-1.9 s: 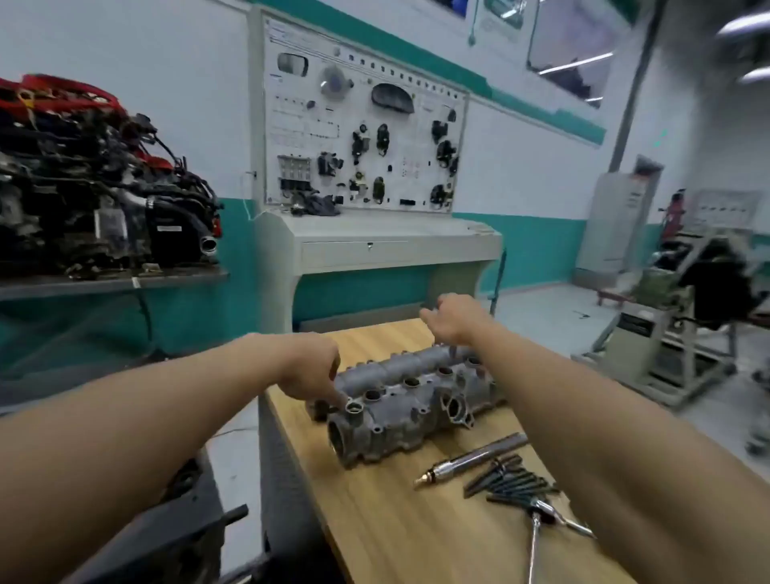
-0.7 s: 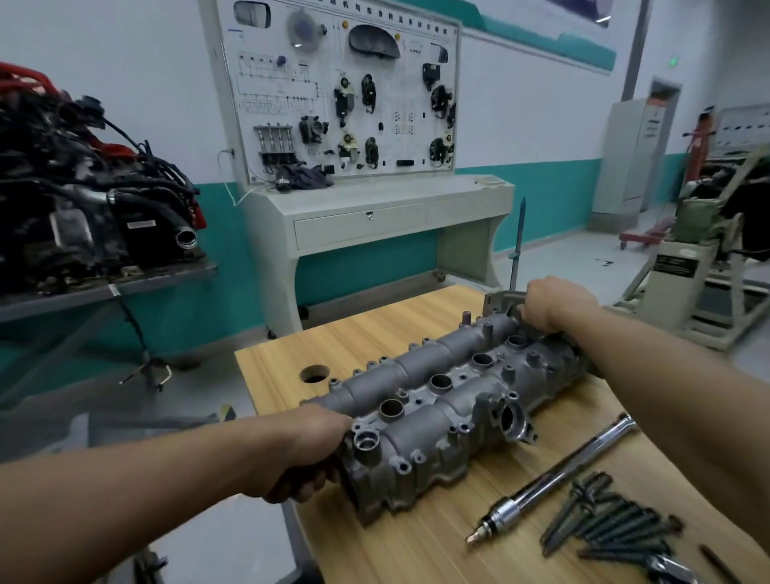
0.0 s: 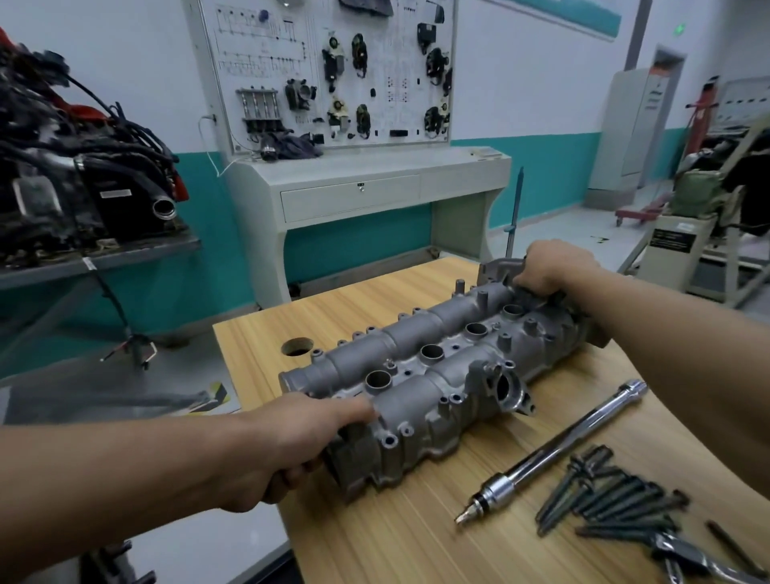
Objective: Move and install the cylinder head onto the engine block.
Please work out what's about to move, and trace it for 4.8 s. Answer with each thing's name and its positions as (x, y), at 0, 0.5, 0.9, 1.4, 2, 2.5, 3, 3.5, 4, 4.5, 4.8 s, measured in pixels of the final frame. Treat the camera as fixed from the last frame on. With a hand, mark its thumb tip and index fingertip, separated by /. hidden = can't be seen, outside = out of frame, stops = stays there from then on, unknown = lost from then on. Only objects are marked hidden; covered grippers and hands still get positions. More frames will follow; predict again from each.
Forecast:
gray aluminum cylinder head: (440, 371) (467, 319) outside hidden hidden hidden hidden hidden hidden hidden hidden
left hand: (377, 405)/(356, 445) (374, 336)/(357, 371) unknown
right hand: (516, 282)/(533, 278) (563, 239)/(580, 242) outside outside outside (9, 324)/(5, 340) outside/(6, 340) outside outside outside outside

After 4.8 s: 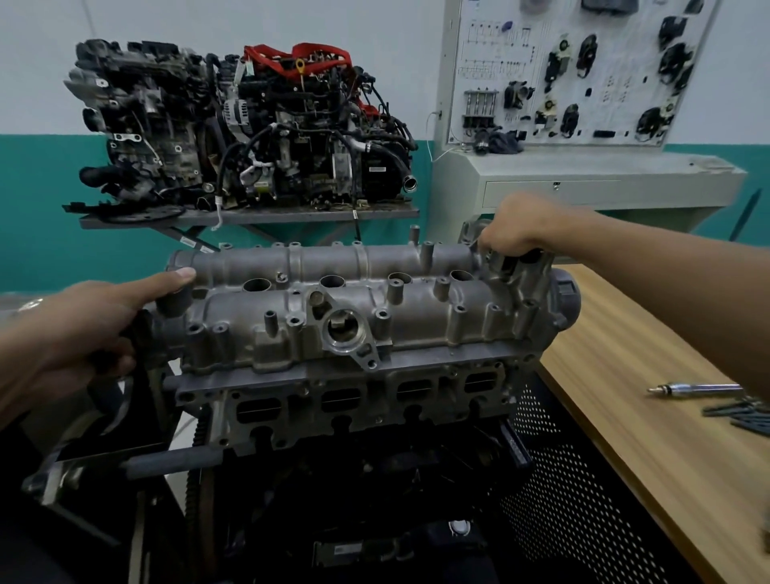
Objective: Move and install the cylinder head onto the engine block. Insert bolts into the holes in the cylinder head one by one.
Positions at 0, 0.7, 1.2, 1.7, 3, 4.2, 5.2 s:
gray aluminum cylinder head: (359, 305) (363, 307) (363, 306) (338, 302) stops
bunch of long dark bolts: (741, 414) (741, 414) (741, 414) (741, 414) (758, 434) (755, 434) (561, 220)
left hand: (189, 268)/(169, 319) (188, 263)/(176, 299) (188, 267)/(165, 307) (503, 219)/(464, 213) (764, 450)/(737, 419) (741, 437)/(751, 420) (604, 241)/(612, 240)
right hand: (483, 227)/(509, 240) (498, 234)/(514, 249) (491, 236)/(509, 248) (614, 261)/(638, 285) outside outside (638, 187)/(583, 194)

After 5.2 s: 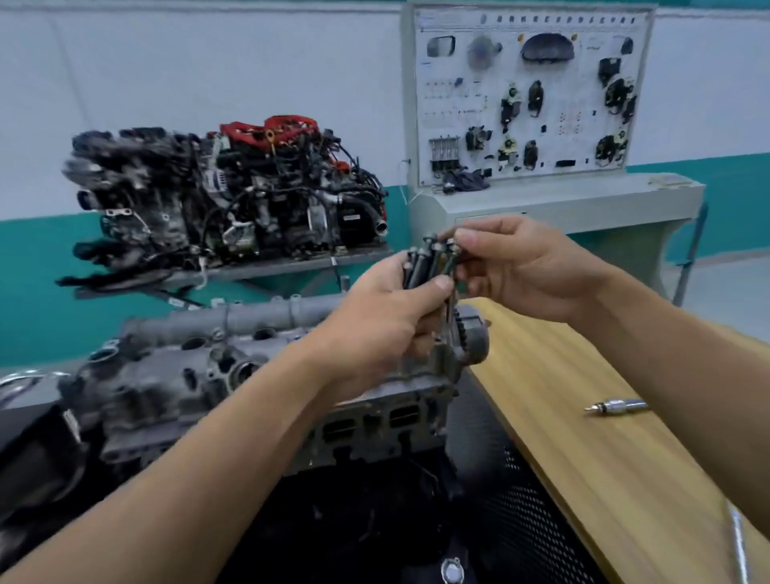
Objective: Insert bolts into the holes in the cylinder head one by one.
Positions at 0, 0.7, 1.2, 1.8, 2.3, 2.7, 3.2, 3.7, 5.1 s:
bunch of long dark bolts: (427, 265) (340, 276) (365, 291) (380, 301) (350, 290) (309, 279) (295, 282) (297, 284) (290, 282)
long dark bolt: hidden (438, 317) (433, 324) (437, 335) (424, 335) hidden hidden hidden (430, 340)
long dark bolt: hidden hidden hidden hidden hidden (340, 271) (371, 326) (367, 339) (366, 338)
left hand: (447, 283)/(443, 283) (355, 285)/(342, 293) (372, 298)/(362, 291) (397, 335)/(368, 305) (393, 298)/(364, 309) (360, 278)/(348, 297) (335, 280)/(315, 307) (339, 282)/(322, 309) (322, 278)/(301, 297)
right hand: (459, 238)/(430, 244) (430, 290)/(427, 286) (421, 309)/(427, 309) (426, 326)/(427, 325) (404, 323)/(422, 321) (345, 265)/(341, 266) (368, 291)/(367, 293) (358, 334)/(361, 330) (410, 265)/(409, 291)

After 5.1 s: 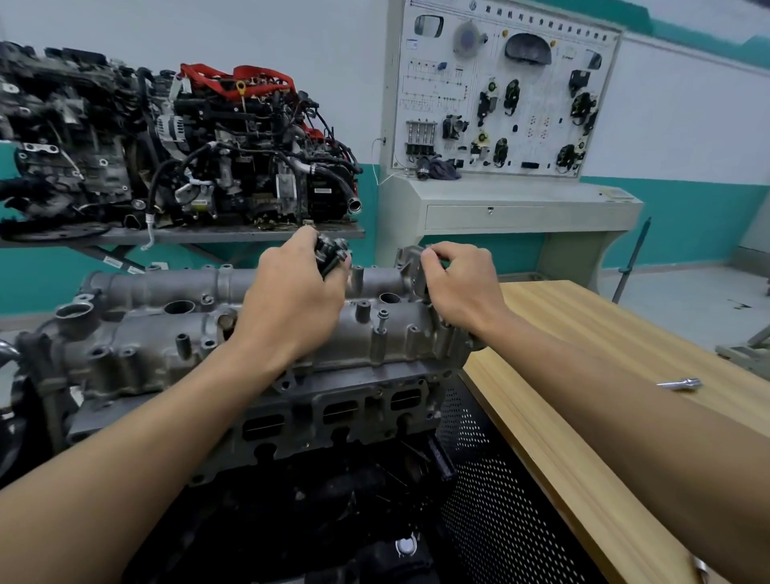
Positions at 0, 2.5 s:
gray aluminum cylinder head: (259, 328) (279, 328)
bunch of long dark bolts: (328, 253) (174, 315)
long dark bolt: (442, 326) (431, 359)
left hand: (345, 252)/(323, 271) (241, 301)/(207, 315)
right hand: (428, 248)/(422, 274) (435, 360)/(425, 368)

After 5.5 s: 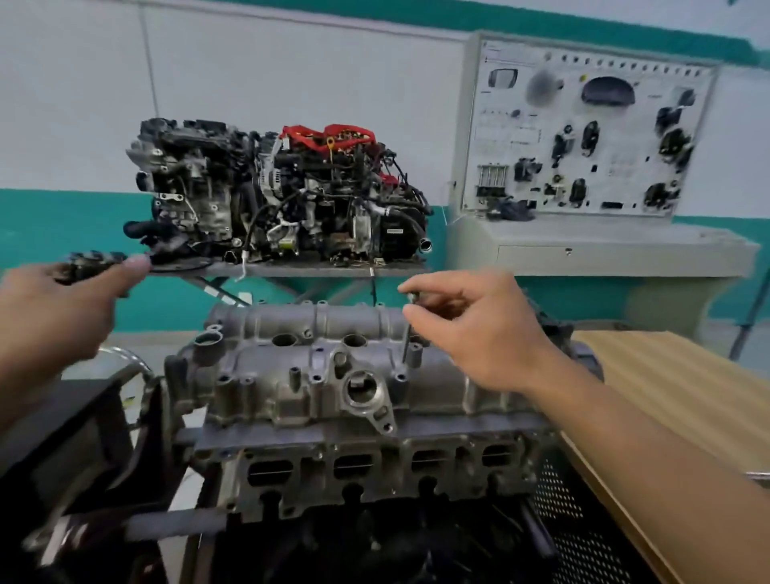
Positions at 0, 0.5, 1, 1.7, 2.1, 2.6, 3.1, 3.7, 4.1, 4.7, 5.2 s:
bunch of long dark bolts: hidden (162, 353) (141, 362) (158, 363) (162, 361) (158, 364) (160, 350) (152, 362) (146, 375) (141, 382) (146, 372)
long dark bolt: (408, 328) (397, 351) (398, 367) (393, 364) (393, 365) (400, 366) (393, 363) (397, 367) (398, 375) (400, 380) (398, 367)
right hand: (410, 305)/(396, 287) (397, 345)/(386, 328) (402, 361)/(392, 359) (383, 361)/(408, 363) (382, 363)/(401, 363) (388, 364)/(405, 362) (376, 358)/(393, 362) (381, 361)/(394, 366) (385, 371)/(394, 375) (389, 377)/(400, 381) (404, 362)/(392, 362)

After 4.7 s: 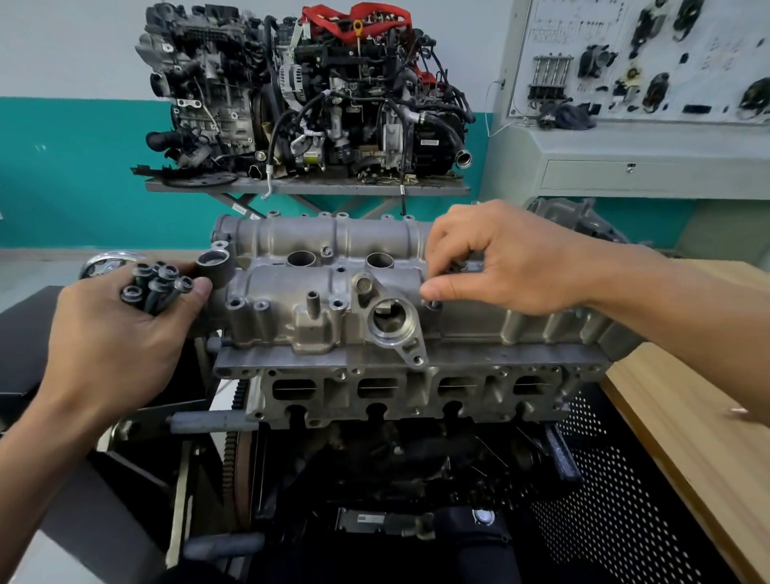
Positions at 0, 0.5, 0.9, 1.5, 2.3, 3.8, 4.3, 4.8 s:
gray aluminum cylinder head: (405, 293) (405, 293) (405, 293) (405, 293) (405, 293) (409, 277) (401, 270) (405, 277)
bunch of long dark bolts: (155, 287) (162, 277) (166, 276) (171, 269) (174, 267) (186, 263) stops
long dark bolt: (431, 297) (429, 284) stops
left hand: (185, 262)/(197, 264) (190, 258)/(195, 247) (211, 273)/(210, 275) (213, 274)/(207, 281) (214, 272)/(201, 290) (227, 256)/(219, 252) unknown
right hand: (419, 292)/(431, 298) (437, 277)/(423, 276) (402, 267)/(425, 278) (401, 258)/(446, 276) (432, 287)/(419, 280) (570, 234)/(588, 241) (575, 227)/(614, 232) (569, 239)/(607, 241)

